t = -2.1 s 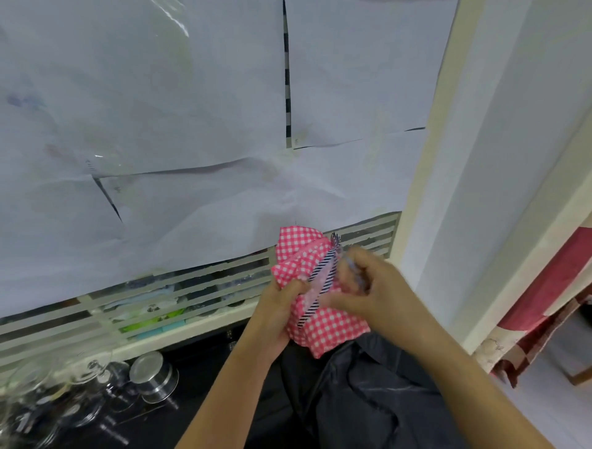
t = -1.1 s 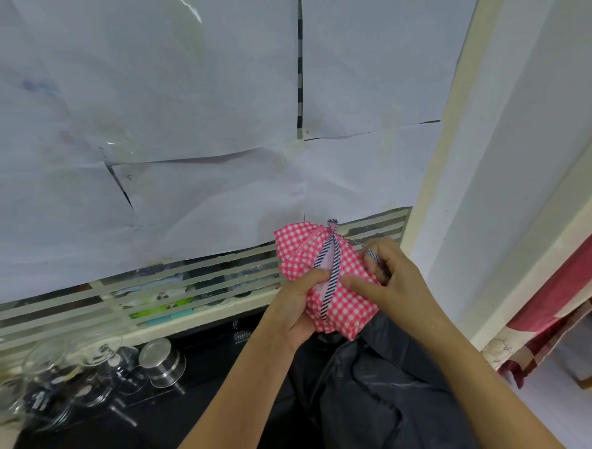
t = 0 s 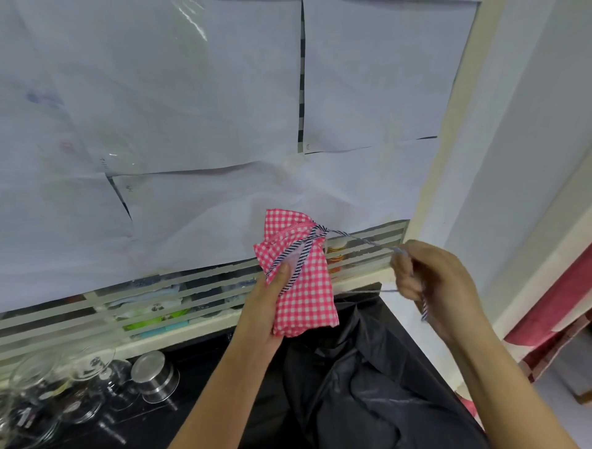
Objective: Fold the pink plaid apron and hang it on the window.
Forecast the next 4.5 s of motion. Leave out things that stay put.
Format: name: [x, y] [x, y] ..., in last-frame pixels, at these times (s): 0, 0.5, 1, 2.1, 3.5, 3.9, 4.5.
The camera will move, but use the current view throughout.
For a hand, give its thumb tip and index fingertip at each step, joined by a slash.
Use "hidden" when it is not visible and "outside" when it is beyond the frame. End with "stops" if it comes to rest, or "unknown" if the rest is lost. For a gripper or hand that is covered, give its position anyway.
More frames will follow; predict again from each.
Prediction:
pink plaid apron: [299, 273] [324, 264] [344, 257] [320, 253] [317, 276] [310, 278] [322, 259]
left hand: [291, 265]/[295, 261] [316, 247]/[314, 239] [336, 250]/[336, 229] [318, 250]/[311, 232] [294, 229]/[300, 236] [280, 235]/[274, 255] [295, 258]/[297, 247]
right hand: [403, 250]/[409, 276] [354, 277]/[355, 201] [344, 242]/[341, 232] [325, 228]/[354, 187] [314, 263]/[316, 254] [316, 280]/[307, 268] [326, 245]/[327, 237]

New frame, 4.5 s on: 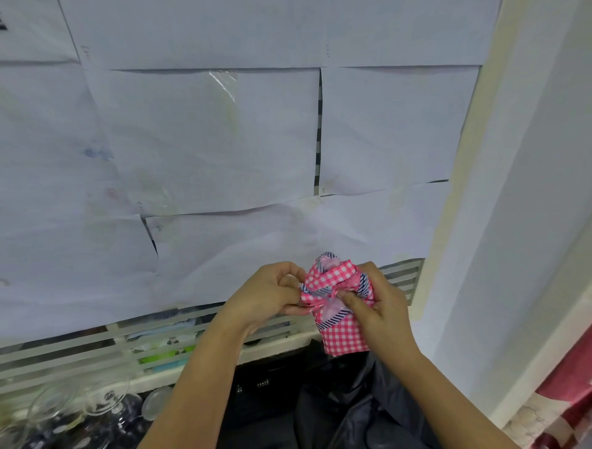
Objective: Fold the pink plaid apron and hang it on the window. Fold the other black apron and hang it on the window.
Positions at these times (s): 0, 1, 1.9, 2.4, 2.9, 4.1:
pink plaid apron: [337, 302] [372, 299] [370, 157] [329, 16] outside outside
left hand: [310, 300]/[312, 288] [355, 290]/[343, 284] [353, 157]/[353, 127] outside outside outside
right hand: [340, 289]/[342, 280] [376, 278]/[351, 259] [387, 122]/[421, 64] outside outside outside

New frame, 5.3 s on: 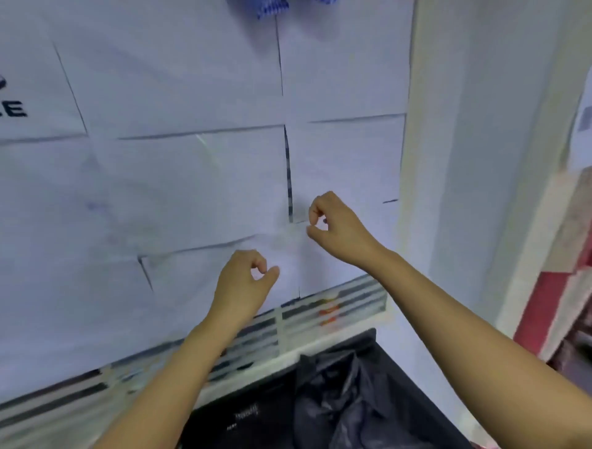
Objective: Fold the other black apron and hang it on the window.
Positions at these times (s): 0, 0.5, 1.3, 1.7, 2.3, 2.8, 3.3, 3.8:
black apron with yellow cooking print: [356, 412] outside outside outside outside hidden outside outside
left hand: [275, 266]/[265, 273] outside/[303, 445] outside outside outside outside [36, 314]/[62, 289] outside
right hand: [310, 228]/[312, 225] outside/[353, 415] outside outside outside/[507, 431] outside/[499, 427] [482, 206]/[472, 199] outside

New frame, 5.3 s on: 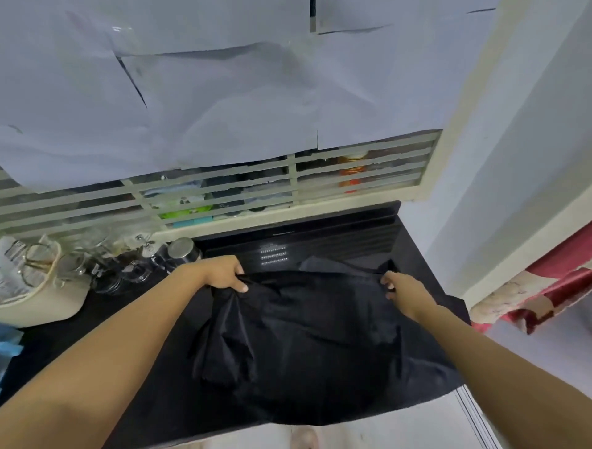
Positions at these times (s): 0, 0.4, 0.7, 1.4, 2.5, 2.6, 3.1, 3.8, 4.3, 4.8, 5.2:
black apron with yellow cooking print: [324, 343] [329, 331] [334, 321] [346, 316] [315, 329] [308, 325] [313, 334] [320, 326] [321, 316] [319, 327] [313, 330]
left hand: [247, 290]/[240, 287] [269, 257]/[269, 252] [231, 276]/[219, 280] [216, 329]/[224, 337] [165, 337]/[138, 367] [150, 367]/[114, 399] [258, 334]/[242, 305] [293, 268]/[281, 243] [295, 269]/[281, 250] [277, 265]/[268, 258] [274, 265]/[267, 263]
right hand: [390, 294]/[384, 283] [354, 297]/[358, 272] [366, 274]/[372, 276] [321, 395]/[318, 326] [341, 318]/[337, 286] [345, 309]/[340, 287] [339, 284]/[341, 261] [347, 258]/[352, 250] [340, 222]/[335, 223] [344, 257]/[348, 254] [328, 287]/[323, 268]

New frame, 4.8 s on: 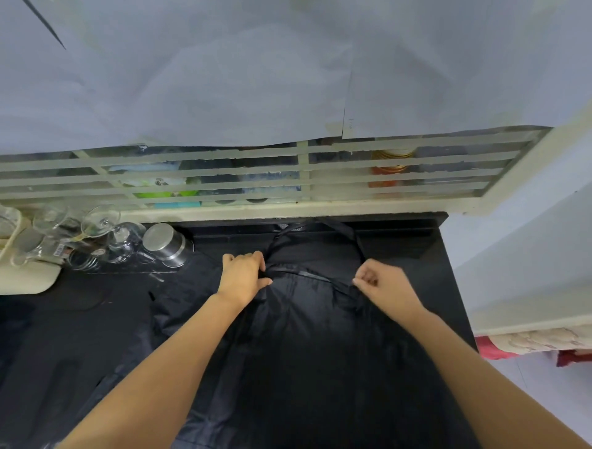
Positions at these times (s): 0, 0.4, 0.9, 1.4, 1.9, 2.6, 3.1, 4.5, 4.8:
black apron with yellow cooking print: [305, 370] [299, 365] [293, 364] [294, 351] [294, 341] [317, 319] [305, 360] [294, 393] [294, 393]
left hand: [271, 274]/[262, 264] [269, 272]/[260, 268] [260, 266]/[259, 264] [256, 253]/[253, 251] [261, 263]/[258, 257] [177, 364]/[155, 380] outside [284, 379]/[271, 335] [298, 379]/[285, 345]
right hand: [356, 284]/[360, 284] [328, 313]/[327, 286] [318, 299]/[316, 282] [324, 274]/[334, 272] [340, 271]/[345, 262] [295, 393]/[297, 339] [318, 392]/[296, 364] [309, 421]/[314, 396] [334, 342]/[331, 309]

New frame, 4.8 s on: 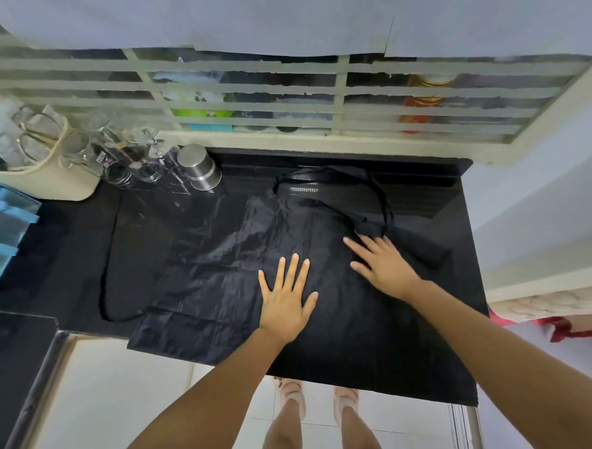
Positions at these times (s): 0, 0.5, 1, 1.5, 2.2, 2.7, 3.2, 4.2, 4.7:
black apron with yellow cooking print: [314, 292] [314, 292] [308, 295] [317, 297] [210, 338] [222, 288] [221, 284] [234, 276] [201, 304]
left hand: [312, 293]/[302, 266] [318, 281]/[301, 262] [408, 320]/[403, 279] [415, 301]/[409, 266] [207, 310]/[192, 279] [161, 287]/[164, 299] [163, 311]/[152, 309] [27, 296]/[20, 294] [166, 386]/[186, 330]
right hand: [349, 262]/[348, 239] [425, 255]/[425, 233] [470, 359]/[500, 366] [442, 377]/[434, 371] [356, 291]/[342, 318] [167, 328]/[171, 296] [294, 395]/[270, 331] [285, 373]/[269, 335] [295, 370]/[281, 329]

